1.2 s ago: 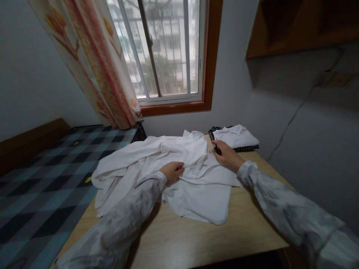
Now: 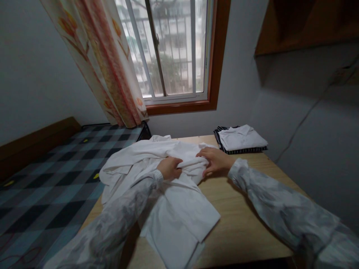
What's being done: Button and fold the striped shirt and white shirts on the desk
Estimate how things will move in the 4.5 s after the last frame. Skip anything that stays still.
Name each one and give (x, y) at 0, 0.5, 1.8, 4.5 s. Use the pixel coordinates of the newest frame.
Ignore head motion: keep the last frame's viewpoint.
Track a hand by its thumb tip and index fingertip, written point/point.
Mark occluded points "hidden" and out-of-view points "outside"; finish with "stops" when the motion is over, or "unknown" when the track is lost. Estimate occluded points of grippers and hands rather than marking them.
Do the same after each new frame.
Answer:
white long-sleeved shirt: (181, 191) (168, 182) (168, 179) (178, 171)
left hand: (180, 172)/(181, 172) (169, 165)/(170, 164) (146, 156)/(148, 159) (135, 151)/(132, 154)
right hand: (203, 174)/(197, 160) (209, 154)/(210, 153) (225, 182)/(221, 174) (263, 123)/(266, 125)

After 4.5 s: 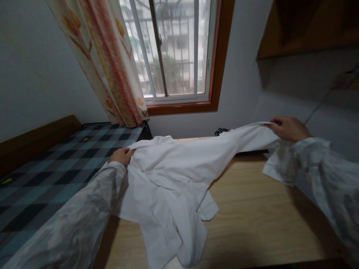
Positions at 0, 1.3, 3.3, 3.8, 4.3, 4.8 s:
white long-sleeved shirt: (179, 172) (190, 160) (193, 162) (195, 161) (202, 166) (203, 173)
left hand: (135, 151)/(132, 154) (156, 141)/(154, 137) unknown
right hand: (266, 125)/(269, 127) (235, 140)/(234, 132) (255, 165)/(258, 163) (216, 172)/(208, 165) (241, 158)/(233, 156) (226, 166)/(221, 158)

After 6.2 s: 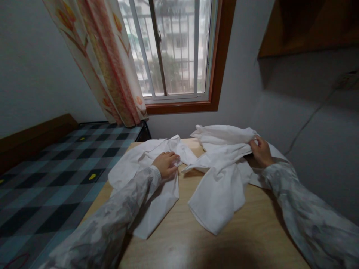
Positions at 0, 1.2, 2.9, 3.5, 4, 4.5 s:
white long-sleeved shirt: (220, 164) (220, 166) (215, 172) (194, 170) (195, 170) (197, 172)
left hand: (176, 168)/(181, 158) (142, 157)/(148, 145) (192, 156)/(192, 158) unknown
right hand: (248, 141)/(246, 141) (248, 153)/(246, 153) (218, 153)/(215, 149) (236, 164)/(239, 166) (237, 158)/(238, 154) (236, 156)/(237, 153)

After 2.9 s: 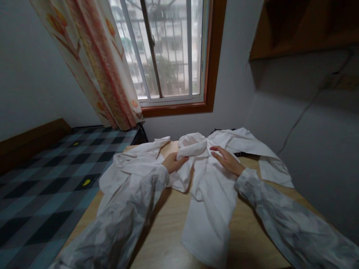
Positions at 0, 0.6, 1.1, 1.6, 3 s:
white long-sleeved shirt: (210, 173) (190, 171) (191, 172) (193, 173) (201, 181)
right hand: (212, 154)/(210, 150) (231, 164)/(235, 166) (232, 158)/(233, 154) (231, 156)/(231, 153) (256, 175)/(258, 173)

